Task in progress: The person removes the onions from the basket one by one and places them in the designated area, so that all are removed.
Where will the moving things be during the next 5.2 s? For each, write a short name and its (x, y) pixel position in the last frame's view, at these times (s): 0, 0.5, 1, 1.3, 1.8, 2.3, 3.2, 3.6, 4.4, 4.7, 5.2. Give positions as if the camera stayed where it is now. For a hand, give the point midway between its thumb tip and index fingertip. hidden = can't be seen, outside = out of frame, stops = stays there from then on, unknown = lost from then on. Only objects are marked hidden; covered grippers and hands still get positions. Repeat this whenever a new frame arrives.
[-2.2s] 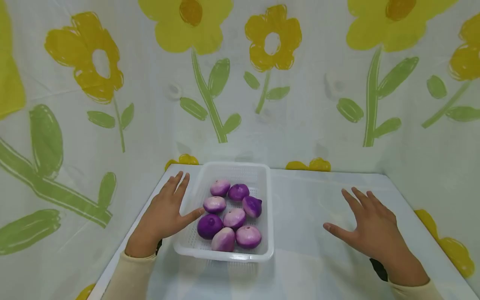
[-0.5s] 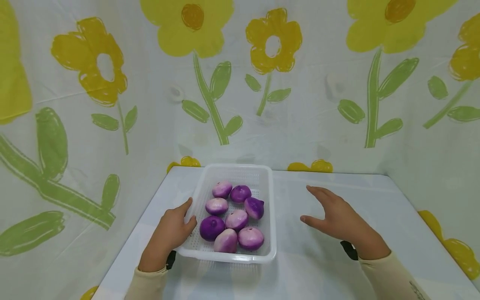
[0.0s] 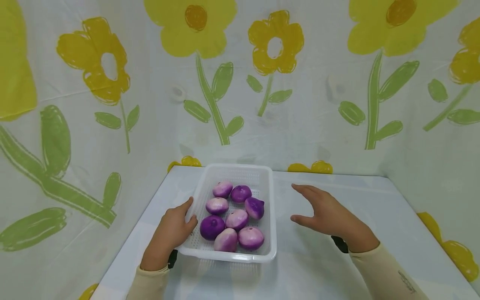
purple onion: (254, 208) (254, 208) (254, 208) (252, 207) (251, 207) (250, 207) (261, 189) (282, 186) (290, 199) (289, 202) (288, 202)
right hand: (291, 203) (263, 205) (248, 205) (248, 208) (247, 211) (251, 212) (260, 193) (279, 189) (288, 203) stops

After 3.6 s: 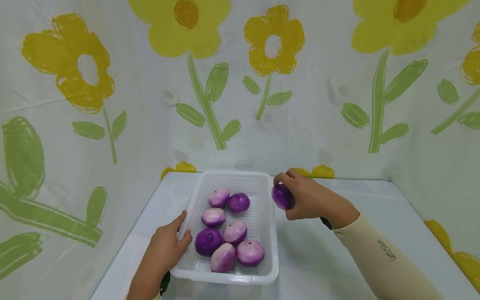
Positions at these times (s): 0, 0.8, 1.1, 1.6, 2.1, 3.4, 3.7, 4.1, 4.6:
purple onion: (283, 197) (291, 208) (290, 211) (289, 211) (289, 211) stops
right hand: (279, 200) (289, 212) (287, 214) (286, 213) (287, 214) (287, 215) (288, 215) (290, 214) (294, 215)

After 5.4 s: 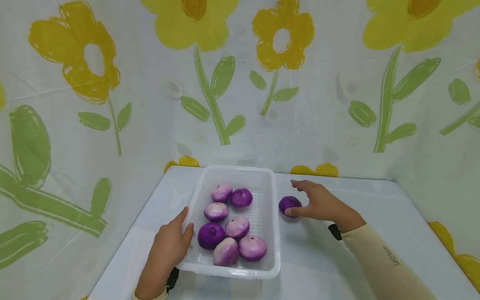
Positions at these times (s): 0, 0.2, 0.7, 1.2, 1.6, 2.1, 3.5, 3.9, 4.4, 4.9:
pink and purple onion: (253, 248) (253, 248) (253, 248) (253, 248) (252, 249) (252, 249) (250, 245) (251, 238) (264, 235) (291, 225)
right hand: (288, 197) (278, 198) (250, 220) (247, 246) (249, 248) (252, 256) (249, 249) (248, 245) (262, 240) (288, 227)

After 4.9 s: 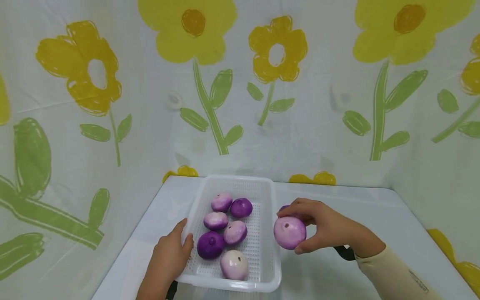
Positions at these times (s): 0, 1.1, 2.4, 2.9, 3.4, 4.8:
pink and purple onion: (289, 232) (317, 217) (318, 217) (315, 217) stops
right hand: (286, 235) (315, 217) (313, 216) (312, 218) stops

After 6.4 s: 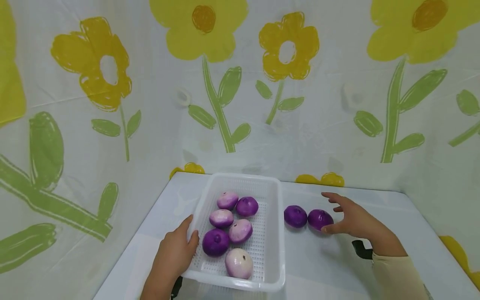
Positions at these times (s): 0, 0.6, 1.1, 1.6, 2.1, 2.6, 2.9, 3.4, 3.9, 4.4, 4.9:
white and purple onion: (239, 264) (239, 264) (239, 264) (239, 264) (240, 264) (243, 265) (244, 264) (244, 253) (256, 237) (284, 229) (313, 228)
right hand: (320, 213) (277, 217) (245, 242) (238, 260) (240, 263) (240, 269) (240, 268) (240, 257) (251, 240) (279, 231) (310, 228)

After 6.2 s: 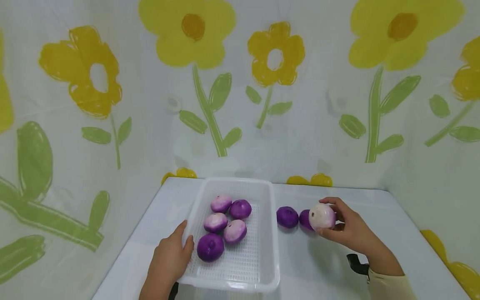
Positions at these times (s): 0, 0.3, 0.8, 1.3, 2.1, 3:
white and purple onion: (322, 217) (322, 217) (323, 217) (341, 212) (336, 224) (334, 224)
right hand: (318, 218) (318, 218) (319, 217) (333, 213) (334, 227) (331, 226)

